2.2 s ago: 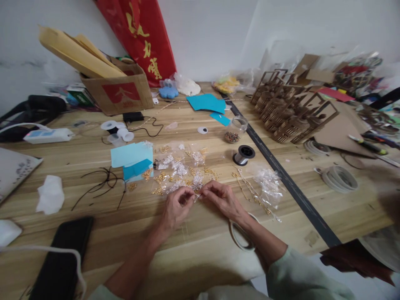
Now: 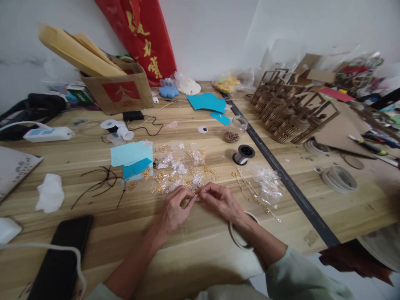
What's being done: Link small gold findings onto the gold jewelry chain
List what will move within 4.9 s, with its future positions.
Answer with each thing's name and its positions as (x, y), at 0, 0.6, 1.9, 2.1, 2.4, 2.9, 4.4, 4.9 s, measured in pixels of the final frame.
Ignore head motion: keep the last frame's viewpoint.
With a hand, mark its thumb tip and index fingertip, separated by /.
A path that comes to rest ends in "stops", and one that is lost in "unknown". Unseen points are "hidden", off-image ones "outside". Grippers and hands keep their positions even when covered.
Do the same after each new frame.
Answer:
gold jewelry chain with ring pendant: (196, 197) (194, 193) (192, 192) (192, 190) (193, 189) (192, 191) (194, 194) (194, 194)
left hand: (194, 197)/(194, 201) (191, 196)/(194, 197) (191, 197)/(191, 195) (194, 197)/(191, 196) (194, 192)/(193, 193) (194, 194)/(195, 196) stops
right hand: (202, 194)/(199, 197) (202, 196)/(199, 198) (201, 200)/(197, 201) (201, 198)/(198, 200) (201, 198)/(198, 200) (200, 199)/(196, 203) stops

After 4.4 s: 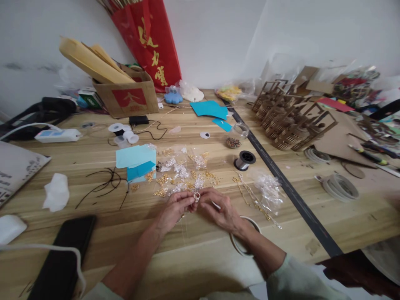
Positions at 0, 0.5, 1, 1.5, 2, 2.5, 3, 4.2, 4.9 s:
right hand: (202, 204)/(198, 208) (202, 205)/(199, 209) (203, 203)/(199, 206) (203, 205)/(197, 207) (204, 205)/(198, 205) (205, 202)/(199, 203) (206, 199)/(202, 200) (206, 199)/(205, 202) (202, 202)/(201, 206)

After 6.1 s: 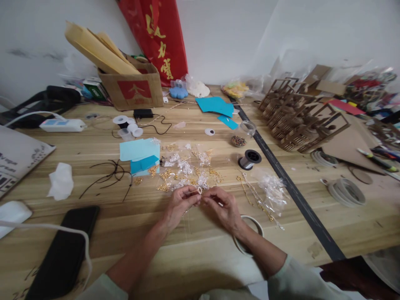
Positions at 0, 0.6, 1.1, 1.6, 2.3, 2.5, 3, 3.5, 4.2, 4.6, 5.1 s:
gold jewelry chain with ring pendant: (199, 191) (200, 191) (203, 193) (205, 195) (204, 196) (204, 196) (205, 196) (206, 196) (199, 192) (200, 191) (202, 194)
right hand: (205, 199)/(203, 201) (203, 198)/(203, 200) (203, 199)/(205, 198) (203, 200)/(205, 194) (203, 200)/(204, 193) (203, 200)/(204, 193) (202, 201)/(204, 193) (202, 202)/(204, 195) (205, 199)/(207, 190) (206, 196)/(202, 193) (205, 199)/(203, 199)

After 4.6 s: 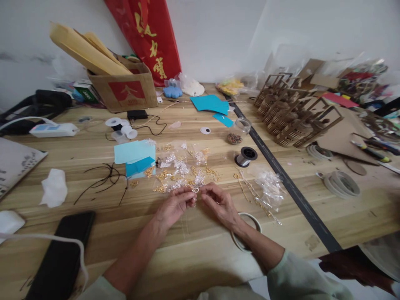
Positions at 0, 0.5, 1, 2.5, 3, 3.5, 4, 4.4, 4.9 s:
gold jewelry chain with ring pendant: (196, 191) (198, 194) (198, 195) (199, 202) (199, 203) (199, 202) (200, 204) (200, 203) (197, 195)
left hand: (195, 196)/(193, 192) (198, 199)/(197, 196) (198, 198)/(197, 196) (200, 202)/(198, 199) (200, 202)/(197, 200) (199, 201)/(196, 199) (202, 204)/(199, 202) (201, 203)/(198, 202) (197, 195)/(193, 194)
right hand: (202, 196)/(198, 192) (201, 199)/(199, 199) (200, 197)/(201, 200) (202, 199)/(198, 199) (202, 199)/(202, 203) (201, 200)/(200, 201) (202, 198)/(204, 204) (202, 197)/(204, 202) (200, 202)/(201, 197)

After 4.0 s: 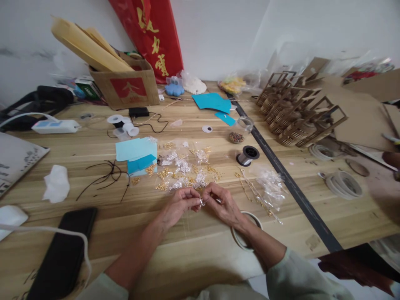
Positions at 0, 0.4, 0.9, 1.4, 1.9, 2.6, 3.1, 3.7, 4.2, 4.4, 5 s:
gold jewelry chain with ring pendant: (201, 202) (202, 201) (199, 192) stops
left hand: (204, 202)/(200, 200) (203, 201)/(200, 200) (199, 193)/(195, 192) (202, 194)/(198, 194) (201, 192)/(198, 193) (203, 193)/(200, 195) (201, 192)/(198, 193) (202, 194)/(199, 195) (203, 195)/(200, 197) (202, 194)/(199, 196) (201, 193)/(198, 194)
right hand: (204, 196)/(206, 202) (204, 195)/(206, 200) (202, 200)/(203, 195) (204, 193)/(203, 196) (206, 191)/(205, 190) (203, 196)/(202, 197) (206, 192)/(200, 193) (205, 194)/(200, 194) (204, 195)/(206, 194) (204, 194)/(204, 195) (206, 194)/(203, 191)

